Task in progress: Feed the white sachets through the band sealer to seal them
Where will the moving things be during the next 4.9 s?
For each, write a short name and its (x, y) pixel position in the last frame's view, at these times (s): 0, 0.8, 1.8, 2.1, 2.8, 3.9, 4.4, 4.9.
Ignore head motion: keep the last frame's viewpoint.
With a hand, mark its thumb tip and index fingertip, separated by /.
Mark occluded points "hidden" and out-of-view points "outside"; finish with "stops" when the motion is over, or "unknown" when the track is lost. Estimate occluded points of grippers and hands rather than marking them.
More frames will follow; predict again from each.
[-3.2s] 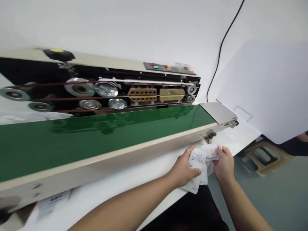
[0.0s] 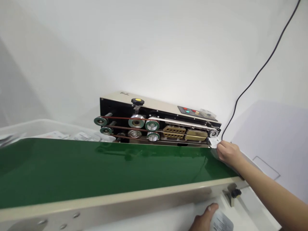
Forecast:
stack of white sachets: (221, 222) outside outside outside outside outside outside outside
white sachet: (214, 142) (112, 142) stops
white sachet: hidden hidden (229, 219) (250, 216) (224, 144) (211, 143) (204, 148) (204, 148)
left hand: outside/(218, 207) outside/(214, 202) outside/(215, 202) outside/(214, 205) outside/(213, 206) outside/(215, 206) stops
right hand: (219, 146)/(221, 152) (240, 197)/(240, 193) (234, 214)/(235, 222) (260, 215)/(259, 221) (232, 147)/(232, 150) (218, 148)/(216, 147) (242, 214)/(241, 211) outside

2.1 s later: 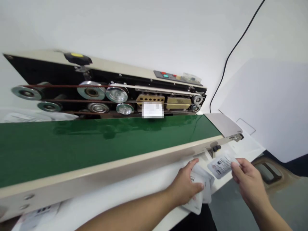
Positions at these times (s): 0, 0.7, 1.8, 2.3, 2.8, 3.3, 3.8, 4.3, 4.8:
stack of white sachets: (200, 189) (199, 177) (202, 177) (201, 190) (199, 191) (198, 191) (201, 188) (197, 178) (197, 177)
white sachet: (222, 165) (206, 107) (192, 107) (179, 111) stops
white sachet: hidden hidden hidden hidden (205, 180) (207, 171) (250, 168) (219, 130) (201, 110)
left hand: (202, 187)/(197, 160) (198, 191)/(197, 161) (200, 192)/(198, 161) (203, 190)/(198, 160) (204, 190)/(199, 160) (203, 185)/(203, 165) (200, 190)/(197, 164) (199, 190)/(201, 165) (201, 190)/(201, 165)
right hand: (233, 161)/(232, 165) (217, 111)/(216, 115) (203, 114)/(201, 113) (218, 163)/(218, 161) (208, 179)/(210, 186) (213, 175)/(214, 179) (252, 169)/(246, 168) (221, 112)/(219, 112) (208, 112)/(206, 112)

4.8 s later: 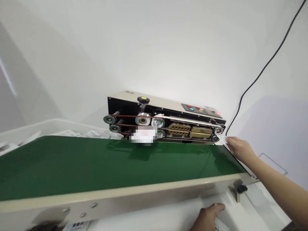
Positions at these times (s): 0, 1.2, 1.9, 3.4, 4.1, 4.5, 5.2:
stack of white sachets: (221, 225) outside outside (216, 227) (218, 226) (219, 228) hidden
white sachet: (221, 139) (100, 138) stops
white sachet: hidden outside outside hidden (225, 139) (219, 140) (207, 138)
left hand: outside/(225, 208) outside/(223, 205) outside/(223, 216) outside/(220, 220) outside/(223, 219) outside/(224, 219) (218, 224)/(219, 204)
right hand: (229, 143)/(225, 142) (232, 227)/outside (235, 229)/outside unknown

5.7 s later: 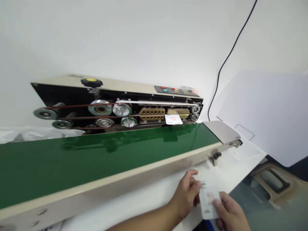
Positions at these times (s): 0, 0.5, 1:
white sachet: (209, 200) (213, 120) (201, 117)
left hand: (202, 180)/(199, 175) (203, 182)/(200, 178) (203, 187)/(200, 179)
right hand: (213, 195)/(214, 202) (216, 121)/(219, 118) (207, 119)/(208, 116)

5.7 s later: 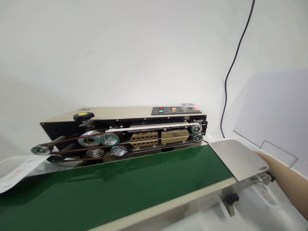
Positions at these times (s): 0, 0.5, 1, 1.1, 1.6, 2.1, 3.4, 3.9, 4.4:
stack of white sachets: hidden (262, 151) outside outside outside outside outside outside outside
right hand: (243, 158)/(244, 160) (263, 156)/(258, 148) outside outside/(299, 197) outside outside unknown

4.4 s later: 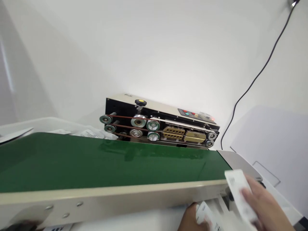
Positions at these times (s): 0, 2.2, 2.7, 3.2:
stack of white sachets: (208, 217) (212, 226) (210, 226) outside
left hand: (212, 223)/(207, 212) outside/(210, 215) outside/(210, 220) outside/(212, 222)

